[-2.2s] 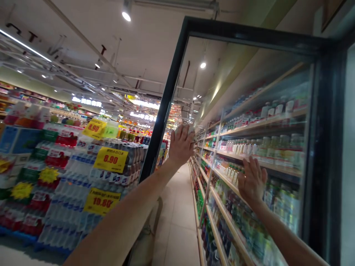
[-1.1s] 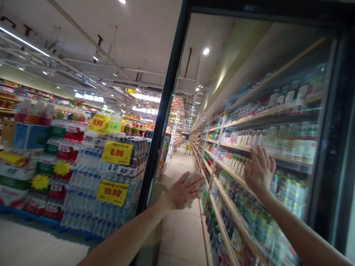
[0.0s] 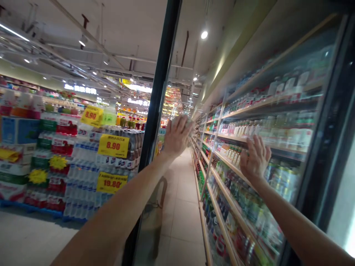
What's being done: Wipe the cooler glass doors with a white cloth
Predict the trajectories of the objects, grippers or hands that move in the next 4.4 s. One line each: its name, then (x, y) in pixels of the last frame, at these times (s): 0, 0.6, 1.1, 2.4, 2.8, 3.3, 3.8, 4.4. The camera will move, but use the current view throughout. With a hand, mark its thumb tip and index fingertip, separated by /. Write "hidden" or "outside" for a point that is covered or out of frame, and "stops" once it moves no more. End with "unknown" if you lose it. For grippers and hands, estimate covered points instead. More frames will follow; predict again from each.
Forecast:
white cloth: (182, 126) (189, 127) (184, 126) (177, 161) (197, 165) (210, 141) (223, 123) (204, 125)
left hand: (191, 138)/(196, 125) (201, 139)/(204, 127) (196, 142)/(197, 131) (181, 173)/(188, 165) (195, 172)/(206, 166) (215, 156)/(224, 149) (232, 140)/(237, 130) (210, 134)/(217, 123)
right hand: (241, 152)/(246, 138) (243, 154)/(247, 139) (245, 150)/(250, 138) (243, 154)/(246, 141) (243, 158)/(246, 145) (244, 157)/(246, 145) (246, 160)/(248, 146) (245, 163)/(250, 149)

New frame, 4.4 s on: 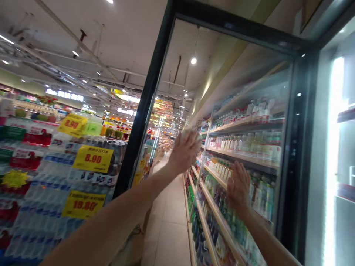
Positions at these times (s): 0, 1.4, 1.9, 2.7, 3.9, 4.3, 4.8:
white cloth: (190, 141) (192, 148) (206, 141) (261, 176) (194, 223) (217, 214) (212, 229)
left hand: (196, 150)/(202, 140) (192, 157)/(195, 141) (173, 153)/(172, 137) (178, 193)/(185, 177) (170, 211)/(176, 197) (162, 234)/(171, 221) (162, 233)/(170, 219)
right hand: (229, 178)/(232, 165) (206, 171)/(208, 156) (208, 148)/(206, 136) (247, 175)/(252, 164) (199, 233)/(193, 218) (207, 225)/(205, 209) (210, 241)/(206, 224)

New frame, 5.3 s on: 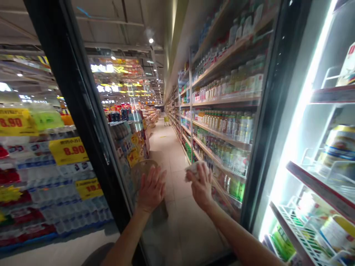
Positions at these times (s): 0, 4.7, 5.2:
left hand: (164, 183)/(166, 172) (163, 206)/(163, 201) (166, 196)/(169, 194)

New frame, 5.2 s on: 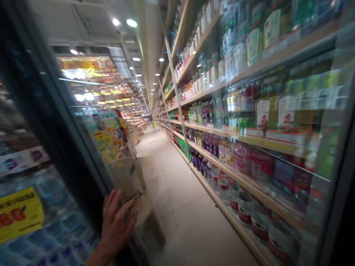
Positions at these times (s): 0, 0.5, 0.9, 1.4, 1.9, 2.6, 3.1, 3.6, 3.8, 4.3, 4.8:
white cloth: hidden outside outside (189, 133) (260, 102) (201, 193) (221, 196) (256, 187) (298, 190) (269, 203) (271, 227)
left hand: (133, 211)/(135, 204) (148, 248)/(145, 219) outside (92, 236)/(102, 191) (118, 215)/(109, 189) (151, 227)/(129, 207) (162, 234)/(151, 207) (185, 261)/(189, 230) (189, 258)/(189, 227) (191, 260)/(191, 230) outside/(195, 244)

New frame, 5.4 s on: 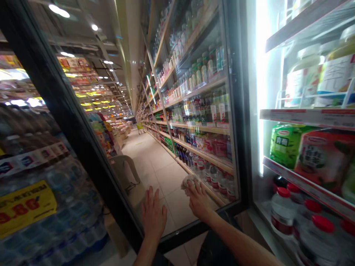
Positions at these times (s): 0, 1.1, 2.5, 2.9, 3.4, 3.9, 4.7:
white cloth: (190, 184) (159, 197) (153, 176) (173, 182) (187, 166) (208, 156) (232, 166)
left hand: (159, 205)/(157, 190) (140, 219)/(135, 204) (133, 202)/(131, 186) (142, 199)/(143, 183) (149, 194)/(148, 177) (153, 193)/(149, 177) (153, 192)/(149, 177)
right hand: (194, 197)/(187, 186) (161, 208)/(148, 202) (156, 183)/(146, 181) (177, 187)/(168, 185) (190, 174)/(180, 171) (207, 168)/(202, 159) (229, 172)/(228, 159)

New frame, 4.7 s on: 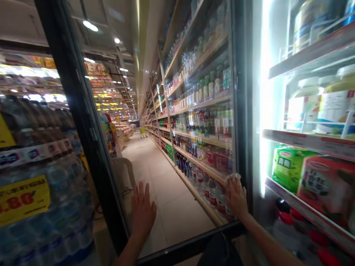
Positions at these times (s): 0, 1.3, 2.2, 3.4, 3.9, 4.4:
white cloth: (233, 182) (195, 157) (179, 155) (207, 137) (226, 138) (219, 137)
left hand: (150, 200)/(148, 183) (142, 193)/(140, 180) (137, 185)/(135, 170) (140, 189)/(136, 171) stops
right hand: (229, 188)/(229, 174) (195, 167)/(188, 158) (180, 165)/(173, 156) (201, 147)/(200, 136) (217, 144)/(218, 134) (210, 144)/(211, 134)

